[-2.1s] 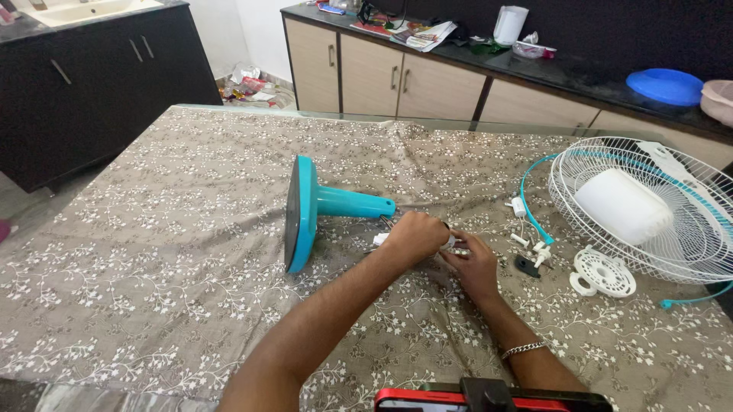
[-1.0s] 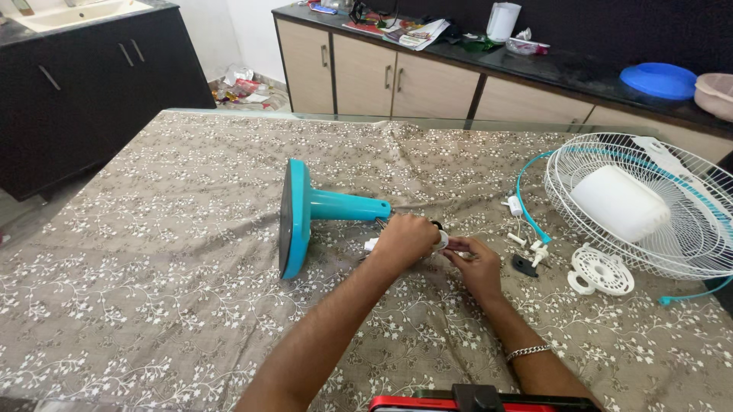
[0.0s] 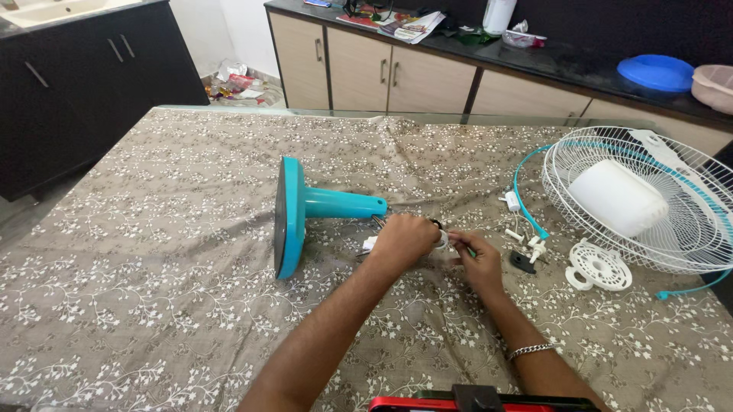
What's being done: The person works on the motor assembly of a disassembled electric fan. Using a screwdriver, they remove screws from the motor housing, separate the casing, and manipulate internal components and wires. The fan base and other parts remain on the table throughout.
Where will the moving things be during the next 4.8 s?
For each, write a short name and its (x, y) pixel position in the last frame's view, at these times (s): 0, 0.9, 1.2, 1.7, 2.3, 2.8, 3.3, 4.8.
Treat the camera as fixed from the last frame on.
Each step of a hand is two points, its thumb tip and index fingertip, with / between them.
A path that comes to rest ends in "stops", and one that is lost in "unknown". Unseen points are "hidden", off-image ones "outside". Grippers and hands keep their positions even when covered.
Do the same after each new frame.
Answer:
green-handled screwdriver: (470, 250) (460, 247) (455, 244) (451, 246) (449, 246) (455, 252) (457, 253) (468, 241)
right hand: (456, 243)/(450, 234) (454, 245)/(448, 237) (450, 246)/(446, 237) (450, 249)/(447, 240) (446, 248)/(445, 238) (441, 251)/(449, 241) (444, 251)/(447, 240) (473, 245)/(479, 235)

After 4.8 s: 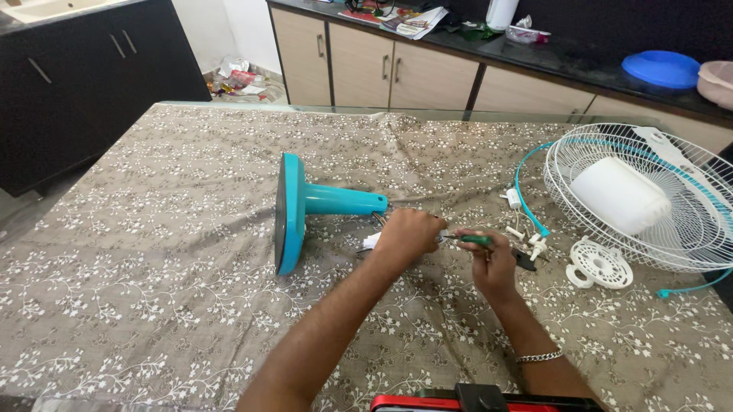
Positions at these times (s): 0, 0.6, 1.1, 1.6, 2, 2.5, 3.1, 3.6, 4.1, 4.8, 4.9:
green-handled screwdriver: (468, 238) (464, 238) (464, 237) (463, 238) (461, 240) (456, 238) (455, 236) (455, 239) (450, 239) (449, 232) (450, 232)
left hand: (432, 246)/(434, 232) (434, 250)/(432, 234) (435, 251)/(430, 232) (436, 245)/(436, 233) (436, 245)/(435, 232) (437, 246)/(436, 235) (436, 254)/(433, 236) (437, 246)/(437, 235) (436, 252)/(433, 235) (427, 242)/(445, 220) (429, 240)/(441, 220)
right hand: (474, 242)/(480, 232) (465, 244)/(473, 232) (464, 244)/(474, 232) (465, 244)/(476, 234) (461, 246)/(473, 235) (456, 247)/(461, 228) (456, 244)/(461, 234) (456, 244)/(455, 233) (454, 246)/(452, 236) (456, 241)/(457, 224) (454, 242)/(455, 225)

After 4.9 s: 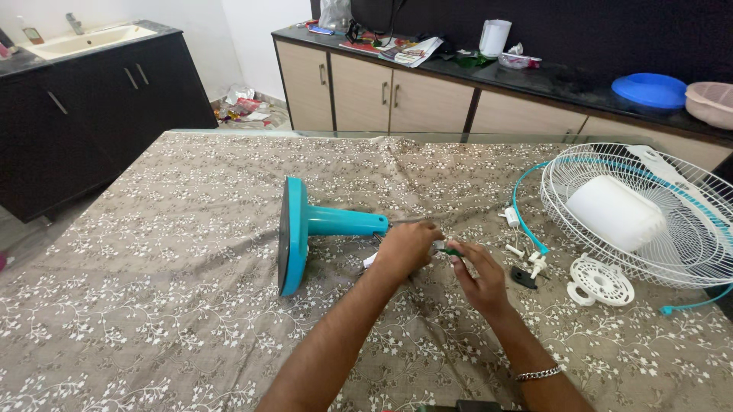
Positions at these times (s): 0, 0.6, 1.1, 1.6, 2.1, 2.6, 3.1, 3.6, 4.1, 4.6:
green-handled screwdriver: (449, 251) (448, 254) (450, 257) (449, 256) (449, 257) (452, 256) (449, 258) (453, 257) (451, 257) (481, 248)
right hand: (454, 260)/(454, 244) (449, 261)/(452, 249) (452, 259)/(457, 250) (456, 260)/(454, 249) (453, 262)/(452, 255) (454, 263)/(458, 250) (451, 264)/(454, 254) (453, 265)/(463, 250) (450, 262)/(459, 254) (477, 240)/(482, 229)

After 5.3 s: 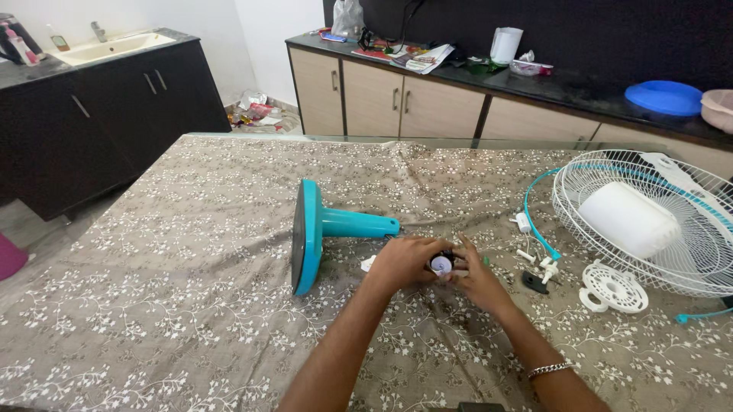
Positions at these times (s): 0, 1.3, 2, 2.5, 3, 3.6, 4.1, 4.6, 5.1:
left hand: (437, 280)/(449, 246) (414, 289)/(400, 253) (403, 274)/(408, 232) (402, 290)/(407, 233) (419, 297)/(441, 256) (428, 297)/(432, 248) (424, 287)/(426, 236) (412, 279)/(414, 236) (417, 278)/(417, 232)
right hand: (443, 274)/(462, 233) (433, 286)/(449, 258) (448, 280)/(447, 271) (513, 271)/(515, 267) (507, 276)/(510, 270) (471, 250)/(473, 248) (444, 274)/(447, 255) (436, 274)/(436, 261) (438, 250)/(434, 238)

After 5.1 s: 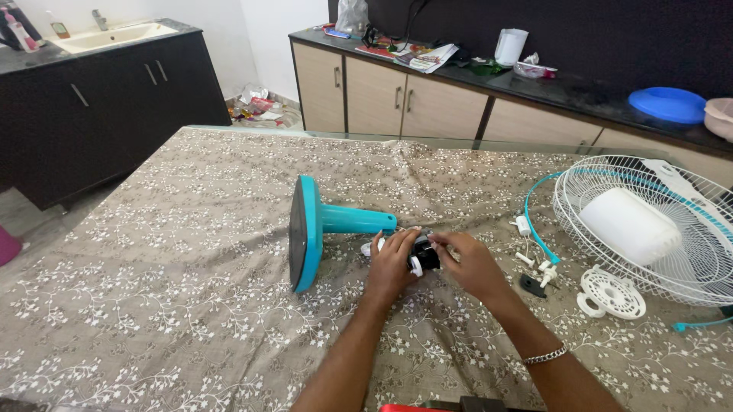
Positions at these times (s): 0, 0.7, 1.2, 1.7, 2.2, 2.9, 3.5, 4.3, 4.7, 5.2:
green-handled screwdriver: (485, 274) (485, 274) (485, 274) (485, 274) (485, 274) (485, 274) (485, 274) (485, 274) (485, 274) (463, 238)
right hand: (438, 250)/(434, 237) (421, 252)/(421, 244) (417, 250)/(420, 244) (424, 255)/(425, 251) (419, 253)/(418, 245) (423, 253)/(421, 235) (426, 257)/(421, 232) (431, 255)/(428, 237) (466, 256)/(489, 254) (466, 252)/(469, 253)

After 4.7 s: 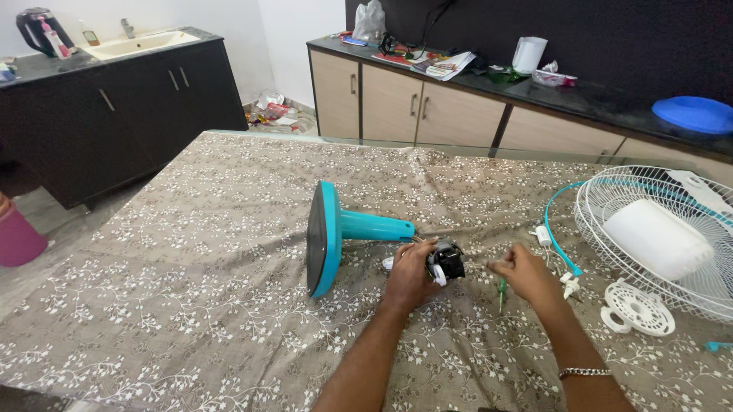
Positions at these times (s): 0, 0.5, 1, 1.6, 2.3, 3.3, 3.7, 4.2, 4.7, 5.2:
green-handled screwdriver: (502, 290) (486, 248) (463, 251) (451, 259) (447, 260) (442, 260) (444, 260) (460, 248) (455, 261) (459, 262)
right hand: (486, 265)/(509, 264) (486, 261)/(488, 262) (453, 257)/(456, 247) (442, 262)/(447, 250) (435, 262)/(447, 249) (440, 276)/(436, 269) (435, 279)/(431, 274) (460, 258)/(466, 246) (448, 275)/(460, 259) (449, 275)/(469, 260)

